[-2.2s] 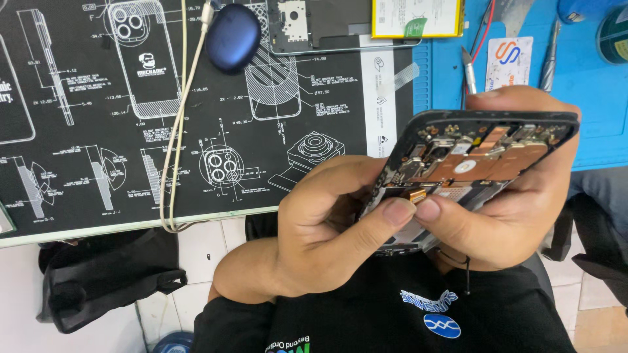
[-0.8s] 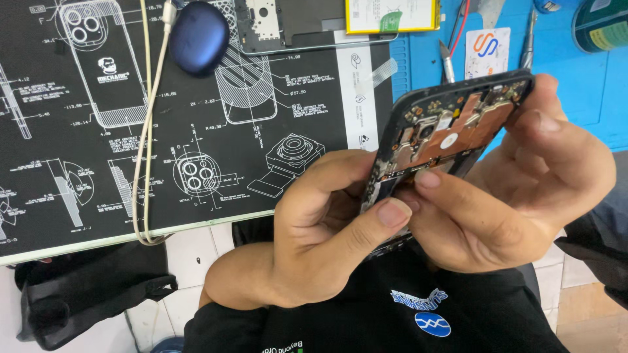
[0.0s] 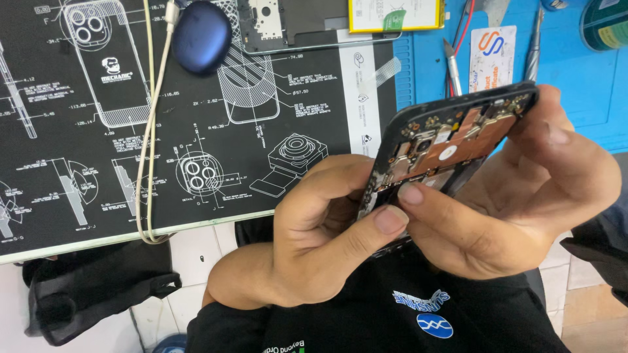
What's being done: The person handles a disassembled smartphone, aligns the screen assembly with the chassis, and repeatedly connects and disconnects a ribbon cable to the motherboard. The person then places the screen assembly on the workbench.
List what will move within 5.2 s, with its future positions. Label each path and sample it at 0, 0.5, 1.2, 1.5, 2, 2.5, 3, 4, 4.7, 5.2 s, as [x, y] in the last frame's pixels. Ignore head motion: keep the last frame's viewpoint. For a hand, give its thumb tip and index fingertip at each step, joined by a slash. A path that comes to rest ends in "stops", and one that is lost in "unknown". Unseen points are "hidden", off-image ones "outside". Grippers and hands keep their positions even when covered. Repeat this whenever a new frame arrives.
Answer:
disassembled smartphone with orange ribbon cable: [440, 169] [436, 171] [424, 171] [419, 172] [409, 168] [400, 165] [394, 164] outside outside outside
left hand: [385, 223]/[382, 178] [380, 222]/[375, 175] [370, 219]/[361, 182] [365, 220]/[360, 177] [357, 216]/[350, 169] [347, 215]/[340, 168] [341, 215]/[332, 167] outside outside outside
right hand: [412, 182]/[422, 183] [402, 185]/[417, 185] [395, 186]/[407, 189] [413, 169]/[406, 182] [431, 148]/[417, 175] [419, 143]/[404, 169] [409, 145]/[390, 164] outside outside outside

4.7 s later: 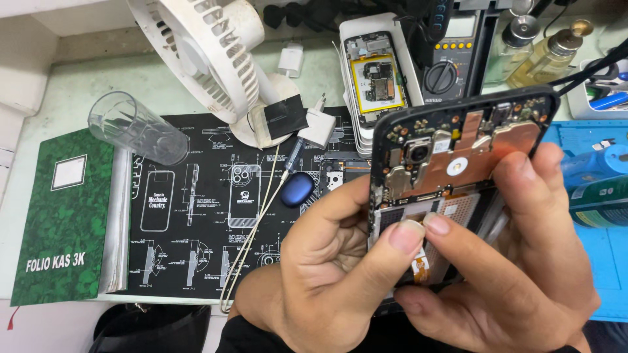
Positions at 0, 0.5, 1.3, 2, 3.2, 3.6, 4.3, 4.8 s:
disassembled smartphone with orange ribbon cable: [446, 191] [443, 200] [446, 200] [441, 202] [453, 207] [456, 210] [479, 234] [476, 234]
left hand: [401, 235]/[398, 180] [400, 239]/[398, 185] [405, 243]/[403, 188] [401, 247]/[394, 199] [408, 257]/[402, 204] [411, 258]/[408, 205] [420, 283]/[412, 224] [422, 278]/[410, 216]
right hand: [402, 292]/[444, 218] [406, 292]/[443, 223] [420, 293]/[442, 228] [421, 241]/[441, 225] [427, 240]/[446, 224] [431, 245]/[462, 241] [447, 254]/[480, 262] [449, 254]/[485, 255]

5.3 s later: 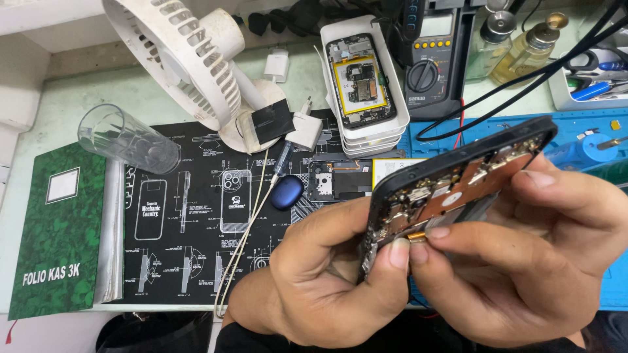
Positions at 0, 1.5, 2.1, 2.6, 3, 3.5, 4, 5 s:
disassembled smartphone with orange ribbon cable: [444, 209] [432, 197] [437, 205] [432, 202] [438, 216] [443, 238] [440, 238] [436, 236]
left hand: [398, 254]/[382, 199] [390, 231]/[390, 187] [390, 238]/[391, 193] [388, 233]/[391, 189] [394, 247]/[403, 203] [388, 270]/[397, 223] [387, 270]/[400, 225] [385, 268]/[400, 227]
right hand: [420, 236]/[454, 228] [431, 241]/[456, 229] [432, 247]/[456, 234] [431, 250]/[454, 235] [433, 257]/[461, 247] [429, 266]/[461, 268] [426, 265]/[452, 271] [421, 249]/[428, 246]

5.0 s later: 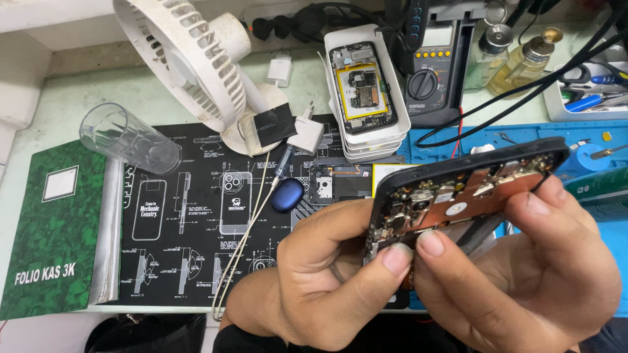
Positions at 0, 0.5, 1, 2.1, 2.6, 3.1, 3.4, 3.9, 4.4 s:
disassembled smartphone with orange ribbon cable: [449, 220] [442, 212] [438, 204] [437, 189] stops
left hand: [395, 254]/[410, 210] [390, 253]/[403, 203] [390, 246]/[399, 202] [390, 235]/[395, 194] [391, 235]/[399, 196] [391, 231]/[397, 197] [388, 234]/[394, 196] [388, 234]/[390, 194] [391, 233]/[396, 195]
right hand: [432, 236]/[441, 230] [428, 234]/[431, 229] [422, 227]/[425, 219] [426, 217]/[428, 207] [424, 224]/[429, 208] [421, 218]/[427, 204] [417, 216]/[424, 204] [419, 216]/[423, 205] [418, 221]/[428, 210]

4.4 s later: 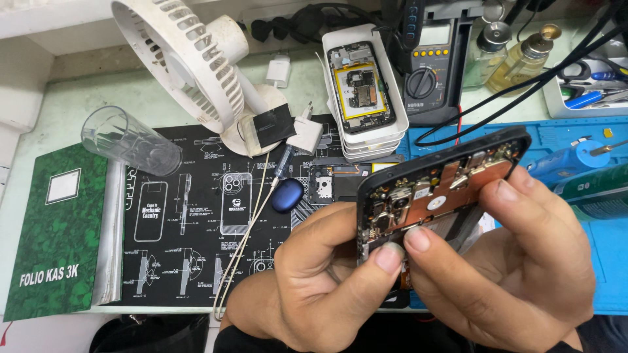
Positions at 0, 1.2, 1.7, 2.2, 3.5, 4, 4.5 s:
disassembled smartphone with orange ribbon cable: [431, 214] [429, 211] [430, 213] [427, 212] [427, 183] [421, 186] [392, 157]
left hand: [387, 257]/[392, 219] [384, 254]/[389, 217] [385, 256]/[393, 221] [384, 256]/[390, 218] [388, 218]/[398, 171] [383, 222]/[391, 180] [361, 197]/[363, 153]
right hand: [414, 242]/[423, 234] [413, 241]/[419, 233] [416, 243]/[419, 233] [410, 237]/[413, 233] [417, 231]/[445, 214] [426, 244]/[450, 220] [392, 250]/[429, 206]

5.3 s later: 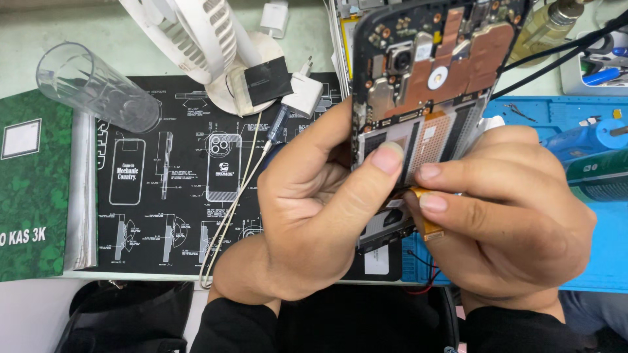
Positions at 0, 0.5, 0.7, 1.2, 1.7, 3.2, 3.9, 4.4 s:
disassembled smartphone with orange ribbon cable: [428, 113] [415, 114] [419, 124] [416, 123] [424, 124] [357, 122] [384, 101] [408, 111]
left hand: [386, 159]/[385, 100] [374, 165]/[369, 97] [378, 182]/[368, 111] [378, 181]/[376, 109] [387, 176]/[384, 106] [339, 174]/[316, 110] [343, 145]/[339, 74] [367, 157]/[366, 88]
right hand: [402, 198]/[429, 200] [398, 197]/[434, 198] [393, 196]/[433, 202] [405, 197]/[444, 191] [420, 187]/[458, 159] [446, 192]/[478, 188] [374, 211]/[394, 189] [382, 201]/[397, 189]

